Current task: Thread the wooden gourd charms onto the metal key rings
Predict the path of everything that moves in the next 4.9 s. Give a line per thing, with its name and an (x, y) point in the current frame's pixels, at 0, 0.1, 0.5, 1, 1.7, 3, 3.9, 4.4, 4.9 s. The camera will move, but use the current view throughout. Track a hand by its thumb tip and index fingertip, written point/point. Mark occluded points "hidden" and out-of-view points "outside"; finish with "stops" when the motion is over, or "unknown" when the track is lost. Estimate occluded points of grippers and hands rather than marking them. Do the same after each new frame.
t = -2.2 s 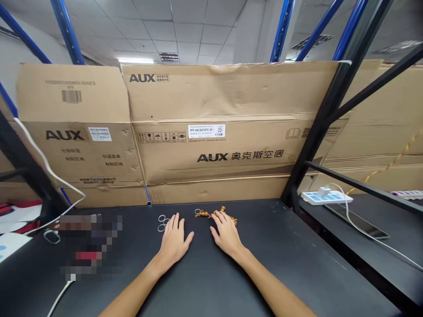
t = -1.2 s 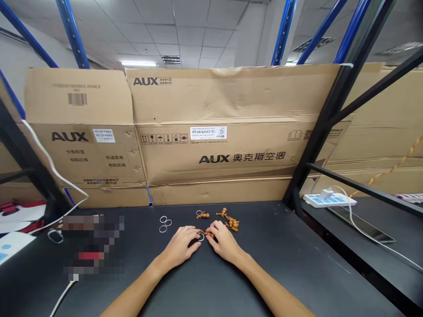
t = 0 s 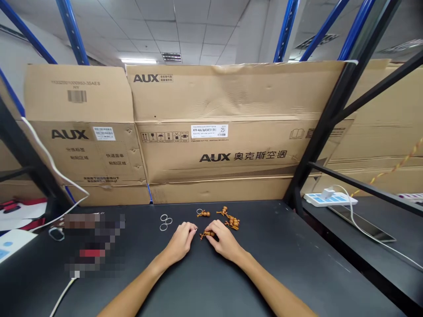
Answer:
left hand: (194, 230)/(196, 234) (196, 232)/(197, 237) (197, 234)/(198, 240) (197, 234)/(198, 240) (202, 241)/(198, 247) (201, 240)/(199, 246) (198, 238)/(199, 243) (200, 241)/(199, 245) (201, 242)/(203, 241)

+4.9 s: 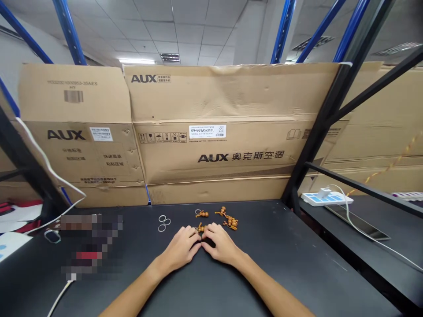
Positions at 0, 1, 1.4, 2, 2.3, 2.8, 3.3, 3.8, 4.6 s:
metal key ring: (197, 231) (194, 213) stops
metal key ring: (167, 222) (167, 222) (179, 221) hidden hidden hidden (194, 231) (195, 232) (197, 233)
wooden gourd charm: (202, 229) (202, 213) stops
wooden gourd charm: (231, 225) (231, 225) (231, 225) (234, 225) (225, 226) (209, 226) (203, 224) (205, 231) (203, 234)
left hand: (200, 243)/(202, 242) (197, 239)/(196, 225) (197, 240)/(196, 225) (196, 238)/(193, 225) (196, 238)/(196, 226) (196, 238)/(197, 228) (193, 234)/(199, 234) (194, 233)/(196, 238) (197, 231)/(196, 241)
right hand: (204, 240)/(204, 239) (203, 240)/(203, 224) (203, 240)/(203, 224) (213, 229)/(213, 224) (212, 232)/(205, 225) (220, 236)/(205, 226) (209, 232)/(204, 223) (207, 235)/(205, 232) (205, 237)/(202, 235)

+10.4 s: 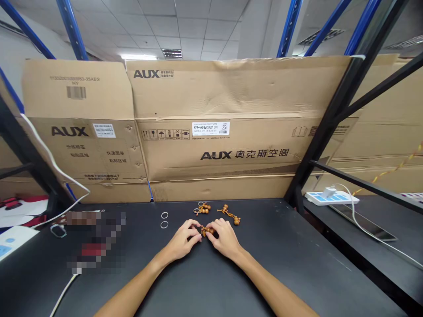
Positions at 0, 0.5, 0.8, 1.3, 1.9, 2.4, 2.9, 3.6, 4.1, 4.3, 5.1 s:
metal key ring: (200, 230) (199, 223) (200, 215) stops
metal key ring: (164, 225) (164, 225) (164, 225) (164, 225) (166, 223) hidden hidden hidden (197, 228) (198, 228) (201, 234)
wooden gourd charm: (207, 231) (206, 223) (208, 215) stops
wooden gourd charm: (235, 219) (235, 219) (235, 219) (235, 219) (235, 219) (223, 223) (211, 226) (213, 231) (209, 233) (208, 233) (205, 235)
left hand: (200, 235)/(201, 243) (200, 236)/(201, 231) (198, 235)/(196, 221) (198, 235)/(196, 222) (197, 233)/(192, 221) (197, 234)/(193, 221) (194, 231)/(199, 226) (196, 228)/(197, 233) (198, 227)/(199, 231) (200, 229)/(200, 233) (203, 238)/(204, 241)
right hand: (208, 232)/(207, 231) (206, 235)/(206, 229) (207, 234)/(209, 218) (206, 234)/(209, 218) (207, 234)/(209, 218) (215, 223)/(222, 211) (216, 231)/(209, 220) (213, 229)/(211, 233) (209, 231)/(209, 235) (208, 231)/(208, 235) (206, 232)/(205, 237)

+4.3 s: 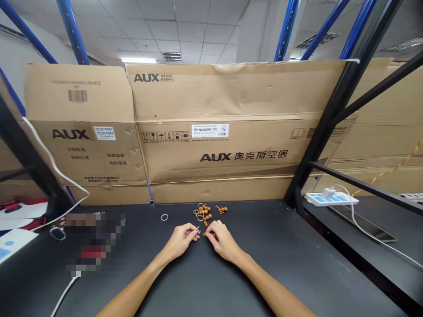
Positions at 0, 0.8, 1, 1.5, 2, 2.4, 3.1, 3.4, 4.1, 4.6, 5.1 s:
left hand: (200, 231)/(200, 234) (203, 240)/(204, 242) (203, 236)/(203, 244) (202, 235)/(202, 240) (203, 238)/(203, 243) (202, 236)/(201, 245) (203, 239)/(199, 249) (202, 240)/(201, 246) (203, 239)/(203, 247) (203, 240)/(203, 248) (202, 240)/(204, 244)

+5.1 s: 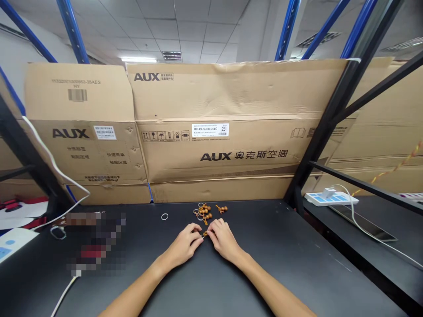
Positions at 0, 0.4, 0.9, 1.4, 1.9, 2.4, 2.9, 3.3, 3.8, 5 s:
metal key ring: (202, 234) (197, 227) (194, 217) stops
metal key ring: (165, 217) (165, 217) (165, 217) (165, 217) (183, 218) (190, 220) (194, 225) (195, 231) (199, 234) (197, 234)
wooden gourd charm: (206, 233) (204, 226) (202, 222) stops
wooden gourd charm: (223, 209) (223, 209) (223, 209) (223, 209) (219, 208) (216, 207) (216, 218) (212, 225) (207, 232) (204, 236)
left hand: (202, 239)/(204, 244) (201, 240)/(202, 239) (198, 237)/(201, 226) (190, 229)/(185, 219) (192, 230)/(192, 223) (196, 234)/(198, 230) (193, 232)/(197, 225) (196, 233)/(195, 235) (198, 232)/(198, 238) (198, 230)/(196, 239)
right hand: (209, 230)/(209, 234) (206, 238)/(206, 237) (207, 236)/(206, 228) (217, 223)/(214, 217) (221, 219)/(219, 208) (221, 217)/(218, 207) (219, 219)/(216, 218) (212, 225)/(210, 225) (207, 235)/(205, 233) (204, 237)/(200, 235)

